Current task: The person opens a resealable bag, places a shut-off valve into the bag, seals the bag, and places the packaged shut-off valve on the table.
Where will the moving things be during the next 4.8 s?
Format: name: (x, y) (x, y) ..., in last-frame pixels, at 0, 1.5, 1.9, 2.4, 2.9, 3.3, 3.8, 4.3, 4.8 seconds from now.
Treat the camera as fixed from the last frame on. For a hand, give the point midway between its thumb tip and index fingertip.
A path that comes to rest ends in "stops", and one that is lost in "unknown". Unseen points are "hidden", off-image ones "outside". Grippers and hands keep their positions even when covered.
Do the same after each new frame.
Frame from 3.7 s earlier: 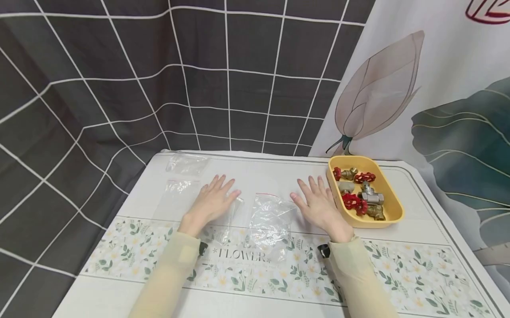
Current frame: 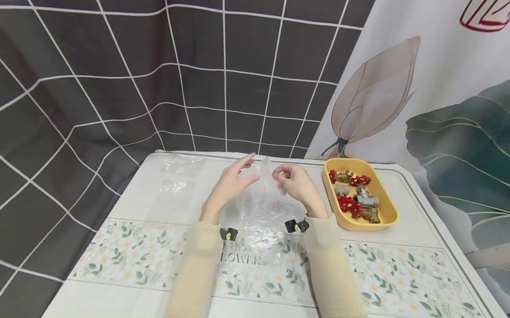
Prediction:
left hand: (260, 164) (250, 187) (252, 189) (257, 171) (263, 169) (265, 176) (263, 175) stops
right hand: (277, 175) (286, 171) (288, 173) (285, 175) (281, 176) (281, 176) (290, 169) (327, 170) (365, 189)

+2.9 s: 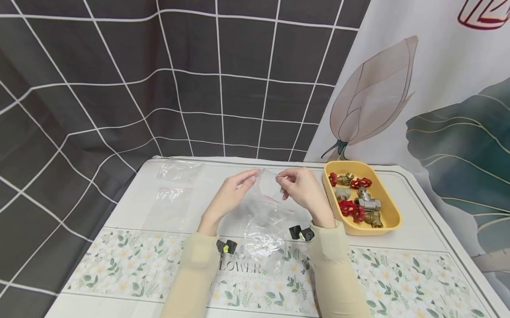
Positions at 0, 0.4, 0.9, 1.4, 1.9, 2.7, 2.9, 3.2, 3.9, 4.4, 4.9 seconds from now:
brass shut-off valve with red handwheel: (367, 216) (367, 216) (367, 216) (367, 216) (367, 216) (366, 218) (365, 218) (365, 217) (364, 214) (362, 209) (362, 203)
right hand: (280, 180) (279, 181) (288, 173) (327, 173) (366, 191) (382, 216) (381, 216) (379, 214) (373, 208) (374, 204) (377, 198)

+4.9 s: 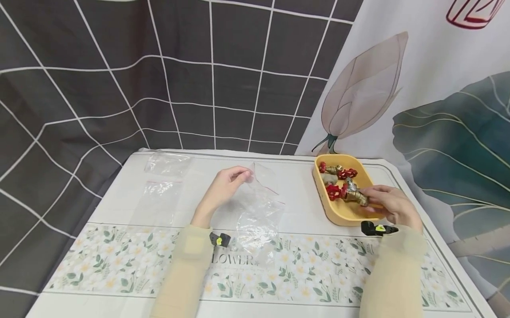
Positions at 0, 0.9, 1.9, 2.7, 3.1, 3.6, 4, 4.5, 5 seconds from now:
clear resealable plastic bag: (258, 191) (256, 191) (260, 194) (254, 199) (250, 196) (248, 191) (246, 187) (250, 190) (250, 191)
brass shut-off valve with red handwheel: (353, 195) (329, 172) (275, 179) (260, 179) (250, 187) (242, 190) (241, 191) (255, 196) (257, 196)
left hand: (253, 174) (252, 173) (258, 175) (260, 176) (258, 172) (248, 166) (243, 163) (237, 172) (237, 175)
right hand: (366, 191) (341, 166) (284, 173) (264, 174) (255, 174) (261, 173) (265, 188) (270, 179) (271, 180)

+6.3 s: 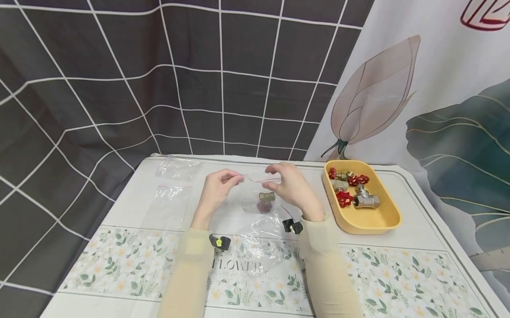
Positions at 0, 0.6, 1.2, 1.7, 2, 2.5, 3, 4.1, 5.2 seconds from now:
right hand: (267, 179) (247, 179) (248, 180) (251, 182) (254, 181) (255, 183) (258, 184) (262, 186) (266, 186)

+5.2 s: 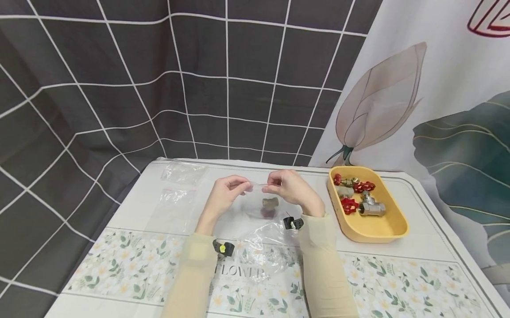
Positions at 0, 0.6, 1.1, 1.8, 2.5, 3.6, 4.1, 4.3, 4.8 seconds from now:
right hand: (270, 191) (269, 192) (275, 192) (277, 192) (278, 194) (285, 193) stops

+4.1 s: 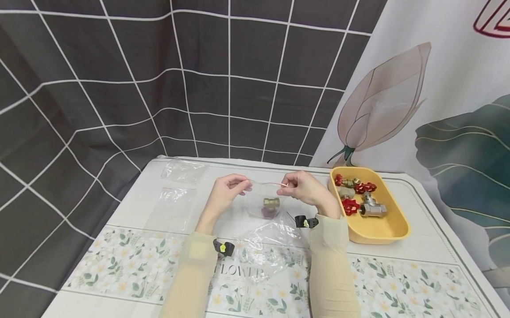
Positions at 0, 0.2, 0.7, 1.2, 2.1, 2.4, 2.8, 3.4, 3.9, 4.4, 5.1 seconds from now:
clear resealable plastic bag: (264, 201) (264, 200) (265, 199) (266, 199) (277, 179) (289, 171) (297, 175) (301, 181) (299, 184) (298, 184) (293, 185)
brass shut-off valve with red handwheel: (271, 207) (271, 206) (271, 206) (271, 205) (279, 189) (294, 180) (303, 183) (305, 187) (306, 187) (305, 186) hidden
left hand: (251, 182) (252, 182) (258, 184) (262, 203) (273, 184) (287, 174) (296, 175) (298, 180) (298, 182) (293, 181) (282, 190)
right hand: (285, 194) (286, 193) (286, 191) (280, 202) (288, 180) (302, 173) (312, 176) (315, 181) (314, 185) (313, 183) (301, 179)

